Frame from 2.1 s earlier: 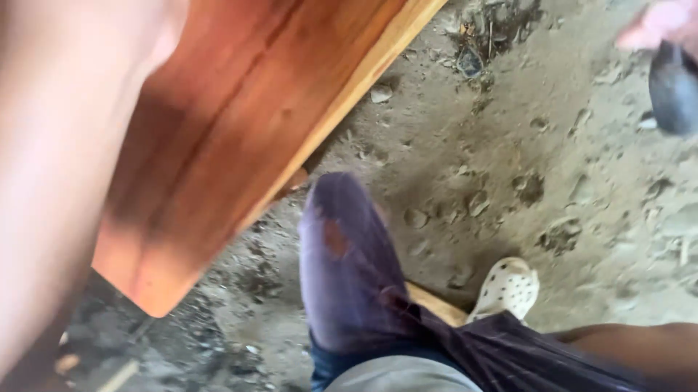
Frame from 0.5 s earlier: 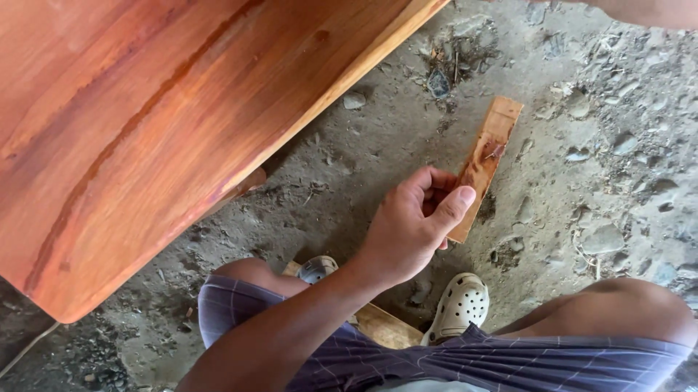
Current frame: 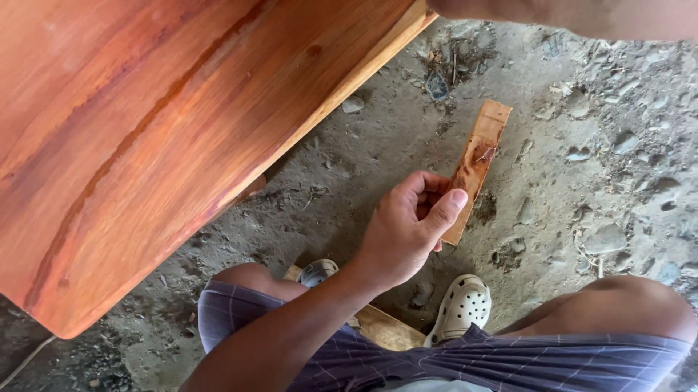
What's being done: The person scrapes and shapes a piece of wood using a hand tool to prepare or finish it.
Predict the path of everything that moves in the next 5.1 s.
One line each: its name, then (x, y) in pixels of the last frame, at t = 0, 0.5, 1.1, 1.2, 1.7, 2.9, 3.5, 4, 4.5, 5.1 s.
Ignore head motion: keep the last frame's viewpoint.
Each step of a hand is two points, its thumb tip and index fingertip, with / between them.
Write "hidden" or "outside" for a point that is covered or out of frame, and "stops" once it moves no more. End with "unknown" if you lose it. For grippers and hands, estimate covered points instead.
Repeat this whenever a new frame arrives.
wood strip smeared with brown filler: (476, 172) (429, 152) (465, 229) (464, 230) (461, 234) (454, 236) (438, 162) (476, 158) outside (3, 231)
black-handled scraper knife: hidden hidden (438, 67) (433, 66) (434, 74) (461, 67) (503, 208) (486, 220) (401, 185) (373, 150)
left hand: (461, 195)/(456, 200) (423, 185)/(410, 185) (438, 278)/(425, 262) (436, 278)/(424, 262) (431, 286)/(418, 270) (427, 289)/(415, 269) (422, 221)/(408, 212) (431, 230)/(414, 218) outside/(25, 382) (146, 353)/(111, 320)

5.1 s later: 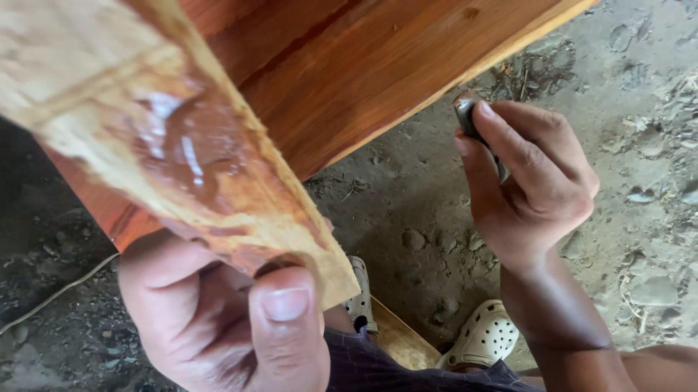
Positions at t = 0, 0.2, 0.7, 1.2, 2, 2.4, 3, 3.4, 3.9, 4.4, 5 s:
wood strip smeared with brown filler: (164, 125) (189, 117) (228, 102) (246, 107) (418, 78) (306, 85) (335, 89) (327, 85) (321, 82) (258, 83) (178, 76)
black-handled scraper knife: (480, 136) (476, 130) (475, 144) (478, 148) (524, 169) (517, 51) (485, 41) (498, 19) (494, 17) (475, 85) (444, 197)
left hand: (279, 288)/(228, 250) (297, 272)/(245, 246) (320, 259)/(265, 231) (329, 258)/(274, 223) (388, 205)/(372, 180) (339, 208)/(312, 178) (357, 206)/(318, 168) (349, 209)/(307, 168) (350, 216)/(307, 172) (323, 211)/(286, 189) (298, 262)/(258, 227)
right hand: (460, 129)/(476, 116) (460, 122)/(473, 110) (456, 138)/(473, 121) (457, 138)/(468, 122) (507, 150)/(513, 141) (565, 38)/(511, 50) (517, 89)/(468, 60) (503, 54)/(493, 24) (497, 44)/(484, 27) unknown

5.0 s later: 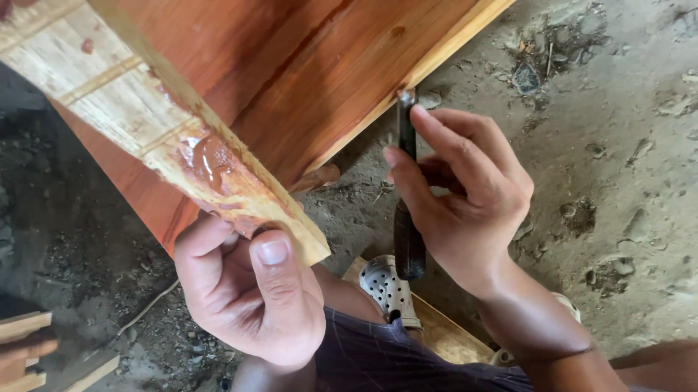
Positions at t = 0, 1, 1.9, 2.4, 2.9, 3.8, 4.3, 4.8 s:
wood strip smeared with brown filler: (164, 125) (158, 139) (174, 141) (183, 138) (189, 136) (179, 136) (437, 147) (617, 286)
black-handled scraper knife: (408, 185) (393, 198) (407, 117) (422, 147) (415, 148) (429, 103) (533, 142) (479, 199)
left hand: (267, 247)/(241, 224) (266, 256)/(237, 234) (273, 241)/(246, 227) (279, 243)/(251, 226) (284, 236)/(257, 223) (276, 238)/(247, 223) (400, 252)/(384, 232) (565, 332)/(552, 299)
right hand: (393, 152)/(414, 109) (377, 161)/(391, 128) (408, 127)/(408, 112) (404, 137)/(410, 116) (401, 144)/(409, 121) (449, 106)/(433, 103) (492, 116)/(482, 111) (470, 177)/(469, 159)

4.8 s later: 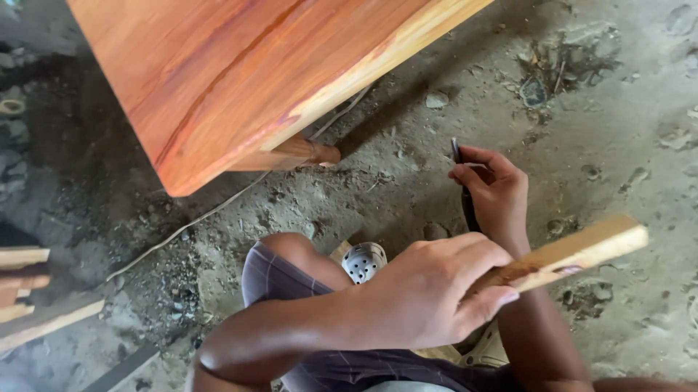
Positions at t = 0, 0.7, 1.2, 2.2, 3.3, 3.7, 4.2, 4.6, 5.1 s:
wood strip smeared with brown filler: (562, 259) (598, 245) (602, 349) (620, 277) outside outside outside hidden outside
black-handled scraper knife: (465, 191) (454, 191) (484, 202) (503, 192) (632, 157) outside outside outside outside
left hand: (508, 297)/(503, 268) (562, 285)/(549, 253) (560, 361)/(553, 335) (587, 304)/(578, 283) outside outside outside unknown
right hand: (459, 167)/(462, 151) (450, 177)/(452, 159) (476, 172)/(476, 158) (494, 169)/(497, 151) (641, 110)/(638, 92) outside outside outside (457, 383)/(453, 354)

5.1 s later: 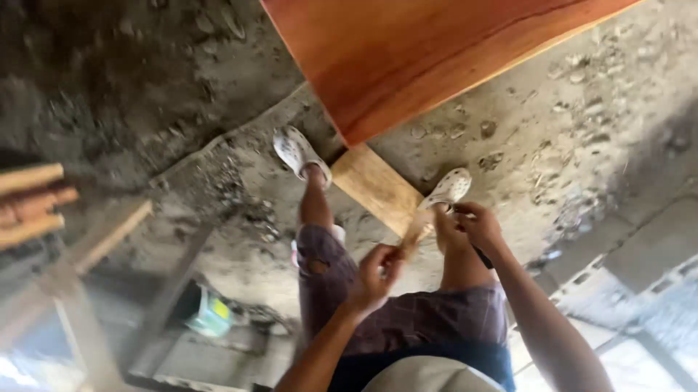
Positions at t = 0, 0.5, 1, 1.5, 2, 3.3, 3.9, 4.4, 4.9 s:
wood strip smeared with brown filler: (412, 236) (158, 182) (53, 73) outside outside outside outside hidden hidden
black-handled scraper knife: (471, 237) (309, 171) (259, 59) (229, 16) (220, 63) outside (246, 132) (273, 173) (285, 191)
reddish wooden slab table: (420, 44) (420, 44) (420, 44) (420, 44) (420, 44) outside outside (525, 21) (564, 43)
left hand: (406, 268)/(403, 260) (157, 212)/(161, 203) (52, 108)/(61, 102) outside outside outside outside unknown
right hand: (457, 216)/(453, 207) (303, 177)/(303, 162) (254, 62)/(257, 50) outside (257, 34)/(248, 43) outside (281, 163)/(280, 160) unknown

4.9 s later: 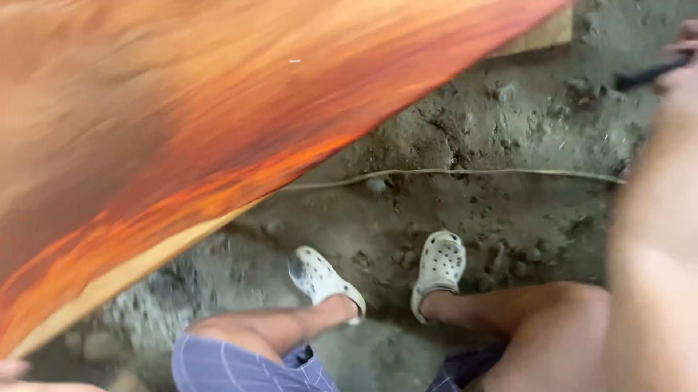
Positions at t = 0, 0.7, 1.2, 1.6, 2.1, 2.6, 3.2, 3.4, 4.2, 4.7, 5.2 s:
wood strip smeared with brown filler: hidden (402, 255) (393, 189) (436, 111) (475, 101) (492, 103) (500, 107) (503, 104) (497, 103) (502, 92) (511, 91)
black-handled scraper knife: (654, 72) (495, 119) (490, 132) (491, 139) (504, 121) (516, 123) (519, 145) (517, 143) (512, 123) (508, 116) (530, 104)
left hand: (51, 348)/(79, 307) (382, 285)/(377, 266) (381, 203)/(377, 197) (433, 139)/(420, 136) (472, 134)/(462, 129) (487, 131)/(478, 128) (492, 136)/(483, 128) (493, 134)/(484, 126) (492, 134)/(481, 125) (496, 125)/(487, 117) (507, 128)/(495, 118)
right hand: outside (502, 91)/(500, 74) (503, 139)/(499, 141) (482, 147)/(482, 123) (496, 131)/(496, 110) (504, 127)/(512, 110) (516, 129)/(500, 119) (511, 131)/(499, 118) (515, 127)/(516, 115) (511, 121)/(514, 112) (530, 110)/(537, 97)

